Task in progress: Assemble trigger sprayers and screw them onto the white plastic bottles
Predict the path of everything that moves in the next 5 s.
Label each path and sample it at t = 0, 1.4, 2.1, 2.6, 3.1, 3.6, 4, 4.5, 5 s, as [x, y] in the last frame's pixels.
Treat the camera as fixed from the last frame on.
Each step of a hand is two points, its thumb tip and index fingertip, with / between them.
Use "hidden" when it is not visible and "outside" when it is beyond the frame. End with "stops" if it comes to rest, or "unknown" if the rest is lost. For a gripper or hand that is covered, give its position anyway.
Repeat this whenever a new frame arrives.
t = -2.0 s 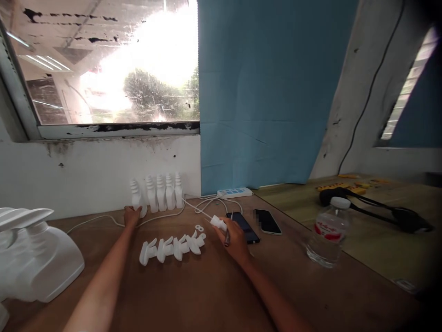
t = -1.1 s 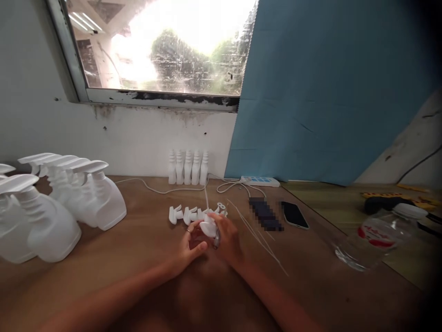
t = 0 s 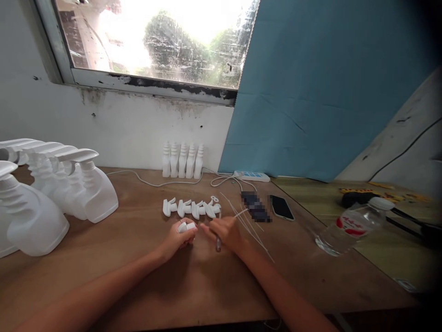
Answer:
small screwdriver: [218, 243] [230, 213] [215, 241] [215, 228] [213, 233] [205, 250] [202, 257] [204, 249] [227, 213]
thin translucent dip tube: [240, 213] [248, 231] [248, 231] [248, 231] hidden hidden hidden hidden hidden
left hand: [199, 228]/[195, 227] [185, 213]/[186, 221] [190, 216]/[183, 224] [189, 219]/[182, 224] [186, 217]/[182, 222] [184, 217]/[181, 222] [183, 213]/[181, 220] stops
right hand: [206, 224]/[215, 231] [226, 203]/[215, 202] [204, 233]/[199, 240] [204, 225]/[201, 230] [201, 226]/[193, 226] [191, 247]/[182, 244] [190, 244]/[178, 241] [193, 237]/[183, 235] [218, 207]/[213, 206]

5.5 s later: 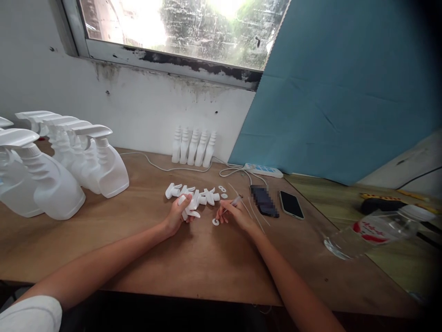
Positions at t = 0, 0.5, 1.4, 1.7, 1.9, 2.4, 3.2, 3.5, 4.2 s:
white plastic bottle: [55, 188] [55, 188] [55, 188] [58, 189] [60, 190] [108, 190] [193, 182] [185, 197] [163, 167]
white trigger sprayer head: [189, 207] [171, 191] [159, 186] stops
white trigger sprayer head: [17, 138] [17, 138] [17, 138] [18, 139] [18, 140] [160, 141] [231, 205] [237, 200] [255, 192]
small screwdriver: [233, 203] [241, 200] [240, 206] [244, 205] [244, 205] [249, 199] [243, 198] [241, 205] [258, 196]
small white ring gasket: [215, 221] [227, 200] hidden hidden hidden hidden hidden hidden [227, 200]
left hand: [191, 195]/[190, 203] [168, 183]/[174, 188] [35, 174]/[24, 167] unknown
right hand: [222, 200]/[222, 215] [231, 192]/[226, 197] [228, 197]/[224, 206] [233, 194]/[225, 205] [235, 193]/[226, 205] [243, 187]/[227, 194] [228, 195]/[225, 196] [229, 201]/[229, 199] [250, 189]/[255, 188]

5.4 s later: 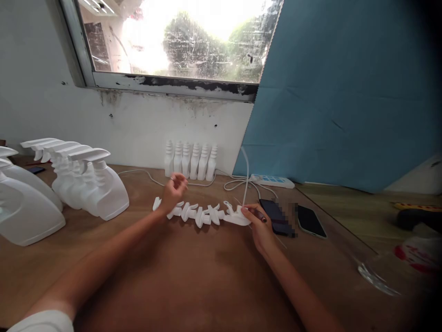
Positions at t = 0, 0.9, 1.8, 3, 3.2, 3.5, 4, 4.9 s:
white trigger sprayer head: [236, 216] [185, 244] [190, 249] [177, 239] [178, 239] [181, 239] [183, 239] [182, 244]
small screwdriver: [258, 215] [249, 234] [236, 231] [253, 220] [226, 245] [220, 258] [220, 256] [225, 255]
thin translucent dip tube: [247, 175] [243, 254] [240, 209] hidden hidden hidden hidden hidden
left hand: [185, 182]/[183, 181] [193, 230]/[185, 232] [201, 234]/[195, 234] [190, 229]/[186, 229] [190, 230]/[188, 229] [192, 230]/[188, 227] [194, 231]/[187, 227] [194, 236]/[191, 233]
right hand: [243, 209]/[245, 209] [227, 231]/[226, 239] [230, 218]/[235, 236] [253, 211]/[234, 209] [214, 240]/[210, 241] [206, 249]/[205, 252] [205, 244]/[205, 260] [210, 241]/[211, 253]

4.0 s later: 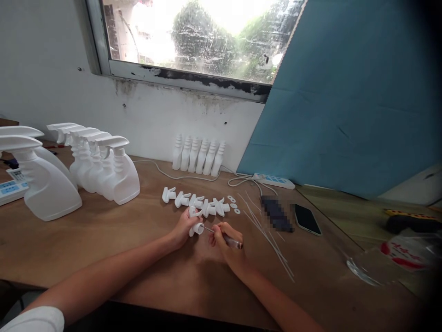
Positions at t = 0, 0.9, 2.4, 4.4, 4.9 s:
white plastic bottle: [50, 190] [50, 190] [50, 190] [100, 187] [202, 216]
white trigger sprayer head: [196, 224] [195, 227] [174, 197] [158, 191] [158, 191]
white trigger sprayer head: [17, 145] [17, 145] [17, 145] [161, 137] [252, 247]
small screwdriver: [229, 240] [234, 239] [256, 217] [254, 219] [248, 220]
left hand: [204, 218]/[196, 215] [204, 222]/[201, 220] [182, 189]/[178, 192] [117, 204]/[101, 184] [187, 222]/[197, 224]
right hand: [215, 229]/[215, 242] [220, 227]/[221, 237] [248, 207]/[241, 206] [244, 206]/[236, 213] [233, 219]/[227, 221]

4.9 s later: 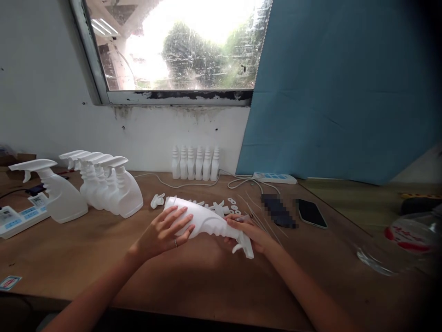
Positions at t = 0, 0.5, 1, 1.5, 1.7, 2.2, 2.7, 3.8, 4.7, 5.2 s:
white plastic bottle: [195, 219] [196, 218] [192, 223] [180, 208] [168, 165] stops
white trigger sprayer head: [244, 243] [240, 244] [233, 234] [292, 195] [267, 201] [251, 205] [249, 205] [202, 211] [204, 222] [207, 221]
small screwdriver: [242, 219] [244, 225] [237, 231] [302, 207] [284, 205] [270, 209] [269, 209] [234, 239] [231, 240] [234, 250]
thin translucent dip tube: hidden hidden hidden [250, 191] [306, 158] [269, 164] [265, 169] [255, 212] [253, 217] [255, 218]
left hand: [183, 226]/[192, 227] [180, 224]/[192, 220] [182, 231]/[191, 218] [177, 189]/[178, 197] [162, 166]/[160, 167] [168, 169]/[163, 166] [171, 172]/[165, 165] [200, 209]/[213, 221] [216, 230]/[208, 223] [215, 227]/[210, 222]
right hand: [227, 219]/[224, 222] [228, 227]/[228, 228] [224, 232]/[226, 228] [277, 195]/[292, 197] [271, 195]/[283, 194] [258, 199]/[264, 198] [257, 200]/[262, 199] [222, 229]/[217, 213] [222, 229]/[221, 233] [221, 231]/[230, 240]

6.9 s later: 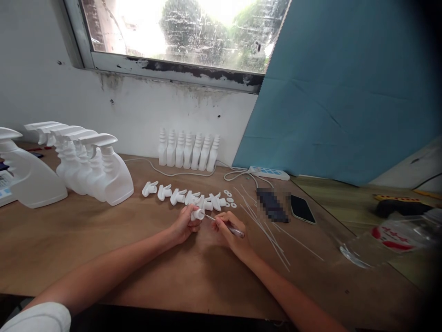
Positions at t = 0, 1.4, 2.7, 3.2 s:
white trigger sprayer head: [197, 214] [198, 210] [220, 229] [220, 229]
small screwdriver: [231, 229] [261, 213] [257, 213] [255, 212]
left hand: [200, 210]/[196, 212] [199, 207]/[196, 208] [178, 216]/[178, 203] [52, 191]/[15, 195]
right hand: [218, 221]/[219, 227] [249, 199]/[240, 200] [246, 204]/[243, 204] [247, 204]/[244, 205]

